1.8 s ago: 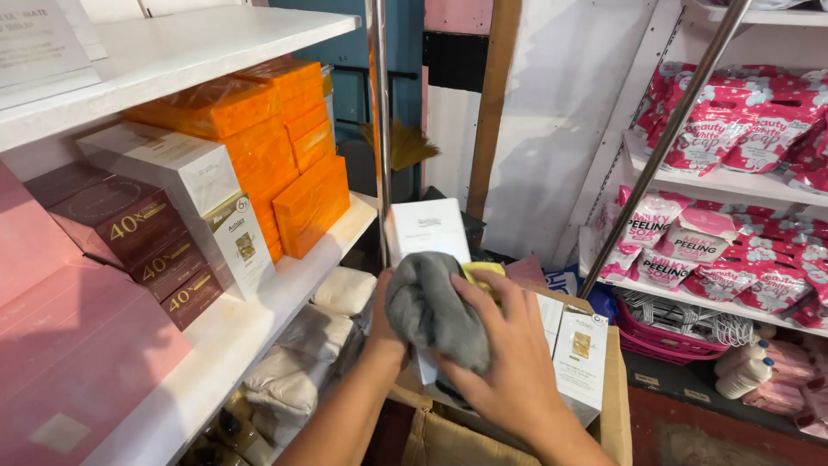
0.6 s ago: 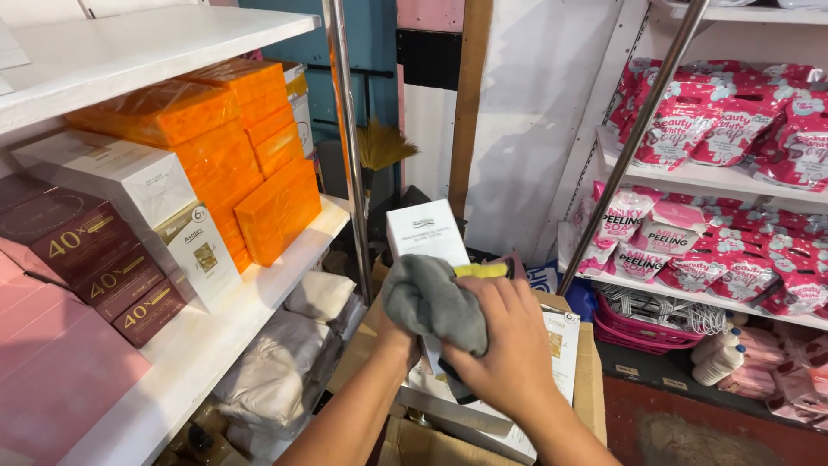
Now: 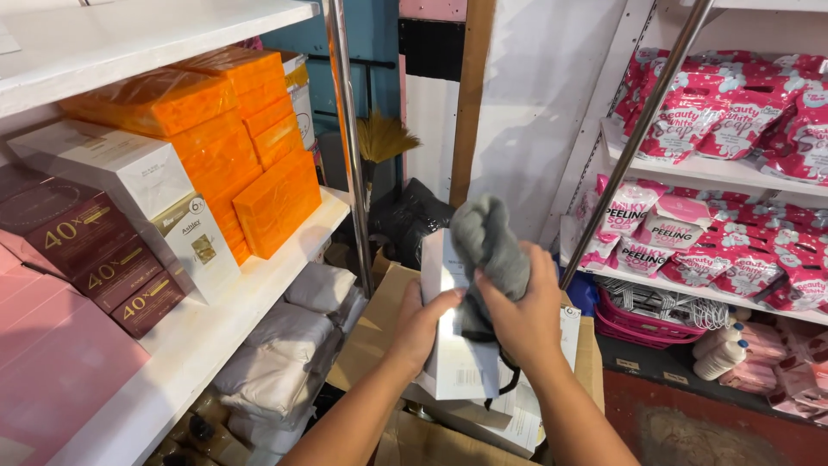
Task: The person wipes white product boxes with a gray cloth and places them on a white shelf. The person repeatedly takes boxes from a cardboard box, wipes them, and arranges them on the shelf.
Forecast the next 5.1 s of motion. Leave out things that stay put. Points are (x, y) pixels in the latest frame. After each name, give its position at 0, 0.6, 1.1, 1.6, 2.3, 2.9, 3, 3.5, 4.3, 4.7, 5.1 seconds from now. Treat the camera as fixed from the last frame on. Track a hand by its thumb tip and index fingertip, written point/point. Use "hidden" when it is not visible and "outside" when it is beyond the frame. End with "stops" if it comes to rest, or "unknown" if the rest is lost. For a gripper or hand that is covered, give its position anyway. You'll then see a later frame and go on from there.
gray and yellow cloth: (489, 259) (494, 263) (499, 269) (504, 259) (504, 343) (489, 339) (489, 339) hidden hidden hidden hidden
white and gold Ashley serum box: (458, 317) (453, 346) (431, 292) (441, 310) (445, 311) (424, 259) (421, 249) (251, 141) outside outside outside
left hand: (455, 291)/(446, 282) (459, 358)/(458, 295) (412, 282)/(428, 253) (419, 291)/(435, 260) (432, 299)/(428, 283) (400, 253)/(381, 225) (401, 261)/(364, 207) (266, 144)/(241, 127) outside outside (199, 6)/outside
right hand: (485, 268)/(517, 242) (491, 268)/(484, 243) (488, 278)/(485, 261) (492, 270)/(502, 246) (490, 298)/(492, 280) (431, 274)/(441, 207) (446, 249)/(425, 212) (268, 208)/(294, 115) outside outside outside

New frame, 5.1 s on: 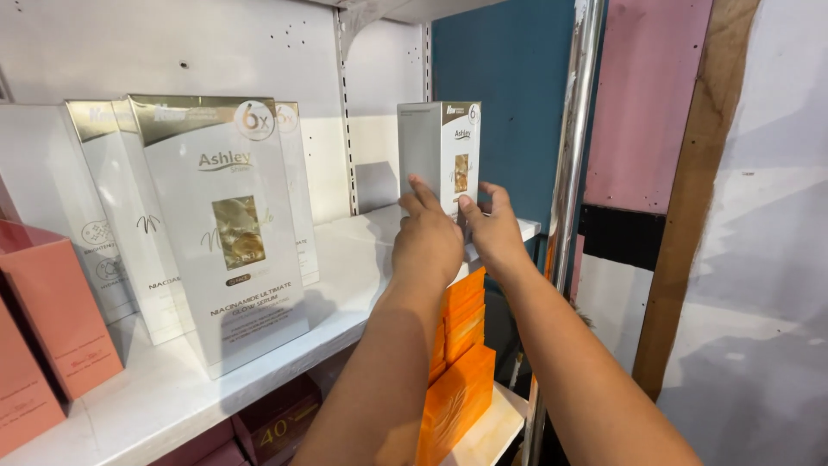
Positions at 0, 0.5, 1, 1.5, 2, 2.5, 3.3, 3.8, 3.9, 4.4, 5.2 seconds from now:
white and gold Ashley serum box: (441, 175) (435, 171) (437, 164) (431, 159) (433, 149) (440, 146) (429, 147) (417, 147) (419, 146) (413, 146) (394, 154)
left hand: (454, 224)/(408, 178) (449, 215)/(405, 177) (437, 192)/(409, 185) (455, 177)/(399, 177) (447, 177)/(403, 169) (434, 181)/(422, 176) (430, 188)/(426, 183) (423, 183)/(419, 186) (426, 179)/(425, 184) (423, 181)/(416, 184) (513, 157)/(498, 132)
right hand: (462, 197)/(474, 184) (461, 199)/(477, 185) (444, 208)/(482, 179) (443, 188)/(434, 191) (441, 203)/(454, 187) (437, 191)/(466, 186) (422, 201)/(454, 179) (411, 228)/(406, 192) (408, 229)/(402, 191) (412, 237)/(405, 208) (510, 254)/(526, 205)

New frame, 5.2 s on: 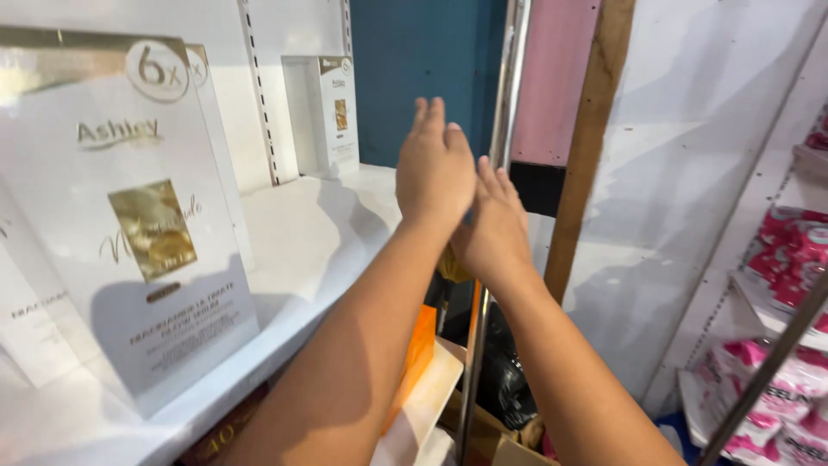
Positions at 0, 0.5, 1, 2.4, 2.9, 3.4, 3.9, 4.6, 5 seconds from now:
left hand: (450, 124)/(433, 98) (585, 328)/(570, 264) outside/(648, 434) outside outside outside outside outside outside
right hand: (449, 223)/(463, 174) (593, 341)/(626, 286) outside outside outside outside outside outside outside

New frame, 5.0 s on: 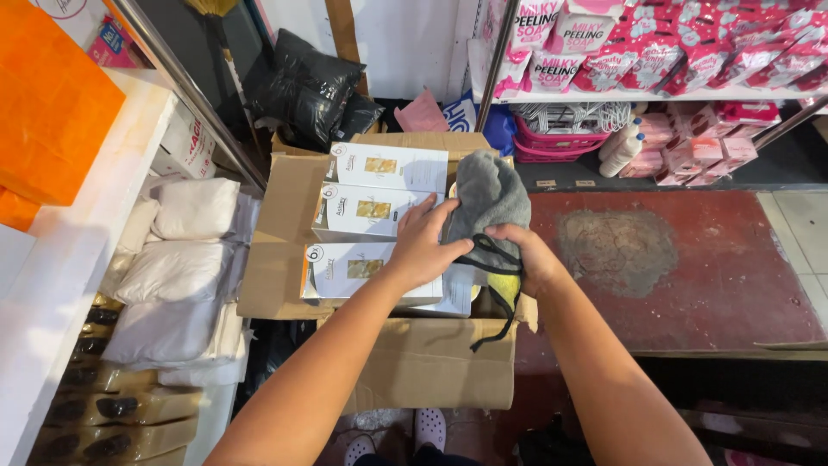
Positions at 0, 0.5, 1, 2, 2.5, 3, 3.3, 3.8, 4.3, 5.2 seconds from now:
gray and yellow cloth: (489, 214) (492, 226) (499, 208) (238, 221) (304, 203) (397, 146) (427, 146) (370, 213) (406, 231) (400, 205)
white and gold Ashley serum box: (486, 220) (471, 230) (442, 202) (310, 194) (330, 197) (349, 254) (344, 241) (308, 198) (318, 178) (328, 171)
left hand: (468, 247)/(453, 199) (456, 224)/(441, 190) (416, 188)/(411, 180) (278, 185)/(317, 185) (310, 194)/(326, 173) (338, 233)/(362, 207) (323, 222)/(365, 225) (284, 187)/(337, 188) (288, 173)/(332, 170) (308, 161)/(325, 151)
right hand: (493, 230)/(478, 227) (503, 246)/(487, 242) (515, 243)/(488, 212) (256, 286)/(209, 202) (320, 256)/(310, 185) (400, 170)/(406, 118) (440, 141)/(429, 140) (368, 240)/(391, 193) (425, 206)/(395, 193) (392, 180)/(376, 169)

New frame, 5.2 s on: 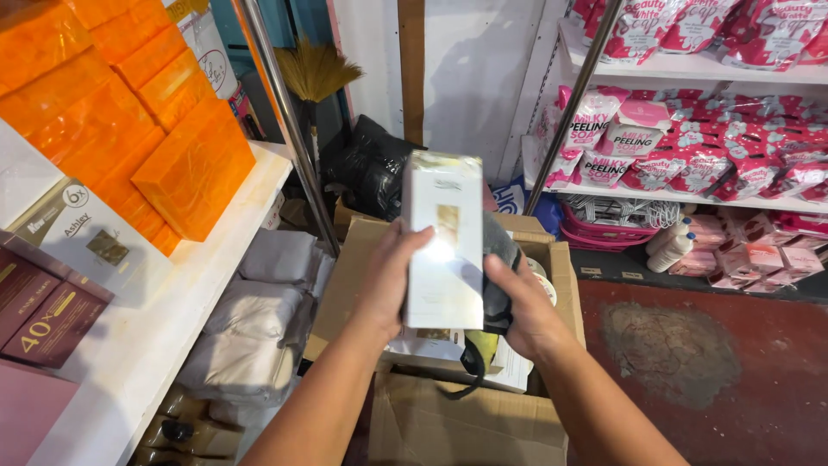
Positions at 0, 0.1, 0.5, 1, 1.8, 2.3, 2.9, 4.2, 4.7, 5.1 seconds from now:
gray and yellow cloth: (498, 278) (504, 288) (511, 284) (455, 243) (518, 214) (518, 225) (472, 246) (522, 213) (492, 226) (491, 264)
white and gold Ashley serum box: (444, 242) (455, 249) (451, 250) (452, 257) (455, 237) (444, 205) (456, 205) (437, 268) (437, 242) (416, 227)
left hand: (428, 232)/(432, 223) (434, 233)/(419, 213) (425, 244)/(460, 244) (436, 247)/(425, 221) (432, 223)/(466, 225) (421, 176)/(463, 179) (433, 184)/(477, 189) (401, 276)/(440, 234) (417, 222)/(448, 224) (381, 199)/(421, 199)
right hand: (498, 255)/(473, 242) (492, 260)/(487, 248) (497, 261)/(480, 260) (451, 295)/(454, 225) (512, 220)/(529, 191) (501, 269)/(537, 211) (472, 302)/(479, 242) (524, 208)/(507, 176) (484, 239)/(512, 191) (487, 282)/(501, 235)

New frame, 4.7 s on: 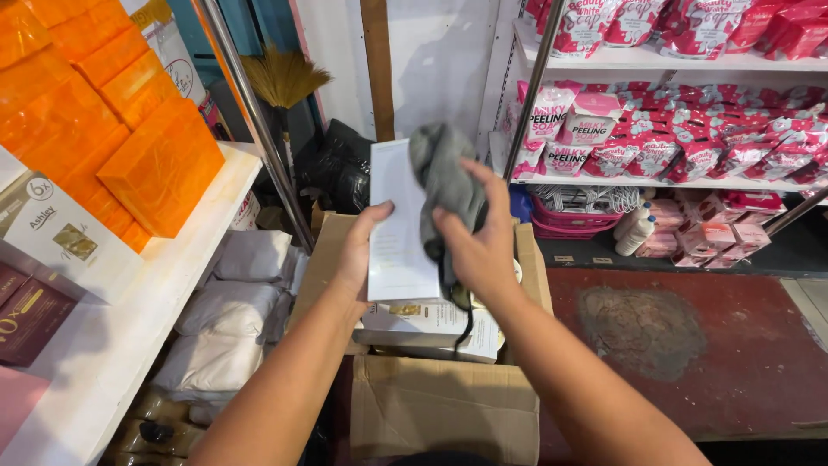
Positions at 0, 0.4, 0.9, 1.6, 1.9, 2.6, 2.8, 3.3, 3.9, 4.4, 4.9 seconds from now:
gray and yellow cloth: (449, 201) (451, 238) (455, 247) (462, 236) (476, 156) (434, 134) (394, 201) (464, 188) (433, 249) (460, 299) (460, 299)
white and gold Ashley serum box: (404, 223) (383, 211) (379, 209) (393, 218) (413, 245) (410, 247) (403, 248) (407, 276) (366, 241) (385, 248) (380, 234)
left hand: (383, 204)/(413, 206) (348, 186)/(387, 185) (336, 197)/(390, 187) (355, 202)/(396, 197) (391, 217)/(430, 222) (403, 227)/(406, 211) (373, 220)/(384, 208) (394, 262)/(404, 231) (330, 229)/(368, 222) (355, 231)/(385, 219) (348, 223)/(367, 193)
right hand: (444, 214)/(464, 167) (450, 254)/(460, 211) (460, 260)/(476, 215) (473, 217)/(450, 218) (471, 185)/(493, 140) (450, 175)/(455, 119) (419, 250)/(414, 188) (469, 188)/(472, 153) (434, 259)/(445, 220) (424, 221)/(420, 214) (405, 236)/(405, 208)

